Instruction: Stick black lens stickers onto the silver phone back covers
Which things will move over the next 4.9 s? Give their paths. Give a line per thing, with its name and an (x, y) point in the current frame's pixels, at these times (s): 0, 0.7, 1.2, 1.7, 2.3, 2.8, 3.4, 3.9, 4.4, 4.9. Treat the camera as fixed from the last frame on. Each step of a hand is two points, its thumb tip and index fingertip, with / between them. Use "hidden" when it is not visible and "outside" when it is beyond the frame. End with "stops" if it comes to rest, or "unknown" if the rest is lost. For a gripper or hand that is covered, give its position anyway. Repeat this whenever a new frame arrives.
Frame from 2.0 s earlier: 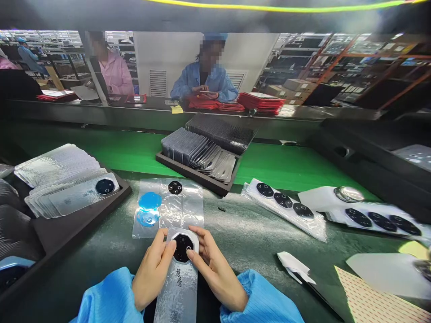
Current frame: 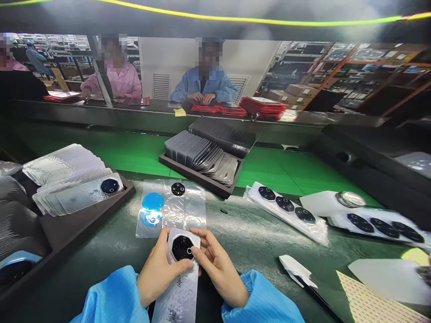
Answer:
silver phone back cover with black lens sticker: (178, 276) (183, 275) (180, 269) (83, 200) (83, 193) (79, 199) stops
clear sheet of six black lens stickers: (286, 205) (286, 205) (286, 205) (286, 205) (286, 205) (279, 195) (274, 195) (279, 195) stops
left hand: (190, 259)/(181, 236) (186, 250)/(187, 242) (180, 266)/(179, 256) (88, 197)/(90, 194) (91, 187)/(89, 172) (166, 223)/(176, 217) (171, 234)/(178, 222) stops
right hand: (193, 245)/(189, 232) (195, 243)/(199, 256) unknown

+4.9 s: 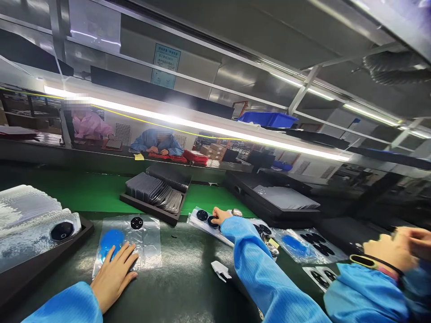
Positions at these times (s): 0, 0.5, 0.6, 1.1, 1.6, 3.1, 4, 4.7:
clear sheet of six black lens stickers: (212, 221) (215, 223) (219, 223) (187, 240) (153, 259) (139, 282) (178, 232) (157, 243)
left hand: (134, 269)/(139, 256) (134, 268)/(139, 256) (133, 268)/(138, 257) (147, 257)/(156, 250) (142, 261)/(144, 260) (132, 237)/(132, 245) (124, 269)/(133, 248) (135, 229)/(135, 223)
right hand: (211, 218)/(211, 216) (213, 218)/(214, 216) (213, 221)/(214, 221) (192, 241)/(189, 243) (158, 259)/(154, 263) (154, 236)/(156, 241) (183, 233)/(184, 224) (162, 239)/(164, 227)

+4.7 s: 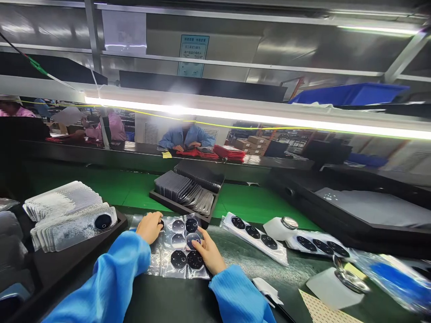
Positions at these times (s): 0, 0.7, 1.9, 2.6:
clear sheet of six black lens stickers: (186, 243) (186, 242) (173, 244) (173, 244)
left hand: (164, 226)/(164, 220) (169, 215)/(168, 211) (171, 215)/(170, 213) (169, 213)/(166, 209)
right hand: (191, 239)/(193, 227) (193, 238)/(194, 225) (167, 215)/(168, 216) (175, 220)/(178, 224)

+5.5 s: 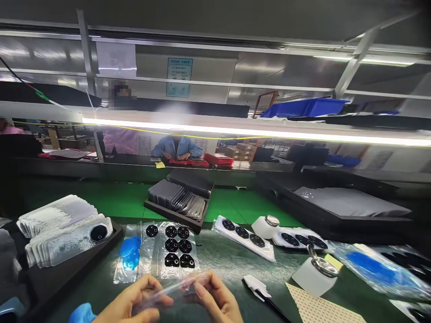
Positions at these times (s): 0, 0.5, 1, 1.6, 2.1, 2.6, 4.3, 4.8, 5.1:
clear protective film: (172, 291) (131, 309) (121, 236) (128, 244) (126, 247) (122, 246) stops
left hand: (155, 305)/(162, 296) (128, 304)/(135, 299) (101, 242)/(102, 232) (134, 248)/(142, 239) (136, 253)/(140, 239) (148, 253)/(154, 235) (192, 303)/(194, 277) (184, 300)/(190, 270) (178, 298)/(189, 270)
right hand: (193, 276)/(186, 281) outside/(131, 301) (141, 243)/(132, 235) (127, 274)/(131, 253) (193, 272)/(185, 257) (190, 267)/(184, 252) unknown

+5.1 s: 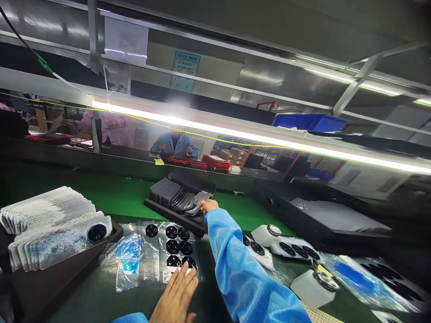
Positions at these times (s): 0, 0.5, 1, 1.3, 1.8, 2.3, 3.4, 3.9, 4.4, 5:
silver phone back cover: (198, 204) (217, 200) (187, 279) outside outside outside outside outside outside outside
left hand: (184, 308)/(199, 280) (181, 305)/(195, 276) (178, 285)/(181, 288) (183, 308)/(184, 310) outside/(188, 322) outside/(140, 299) outside unknown
right hand: (200, 193)/(202, 193) (220, 195)/(222, 195) (192, 295)/(189, 293) outside/(209, 310) outside outside outside outside outside outside/(236, 310)

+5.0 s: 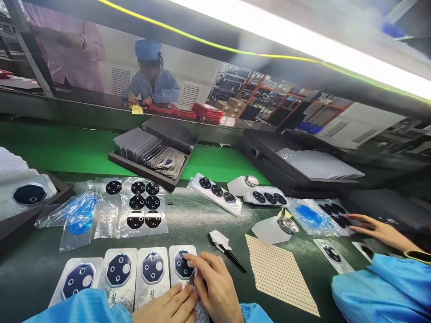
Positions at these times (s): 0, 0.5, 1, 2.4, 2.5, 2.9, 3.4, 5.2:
right hand: (204, 272)/(186, 256) (200, 267)/(182, 259) (203, 267)/(189, 262) (170, 271)/(156, 265) (169, 274)/(153, 265) (132, 279)/(112, 269) (120, 287)/(98, 276) (219, 243)/(215, 239)

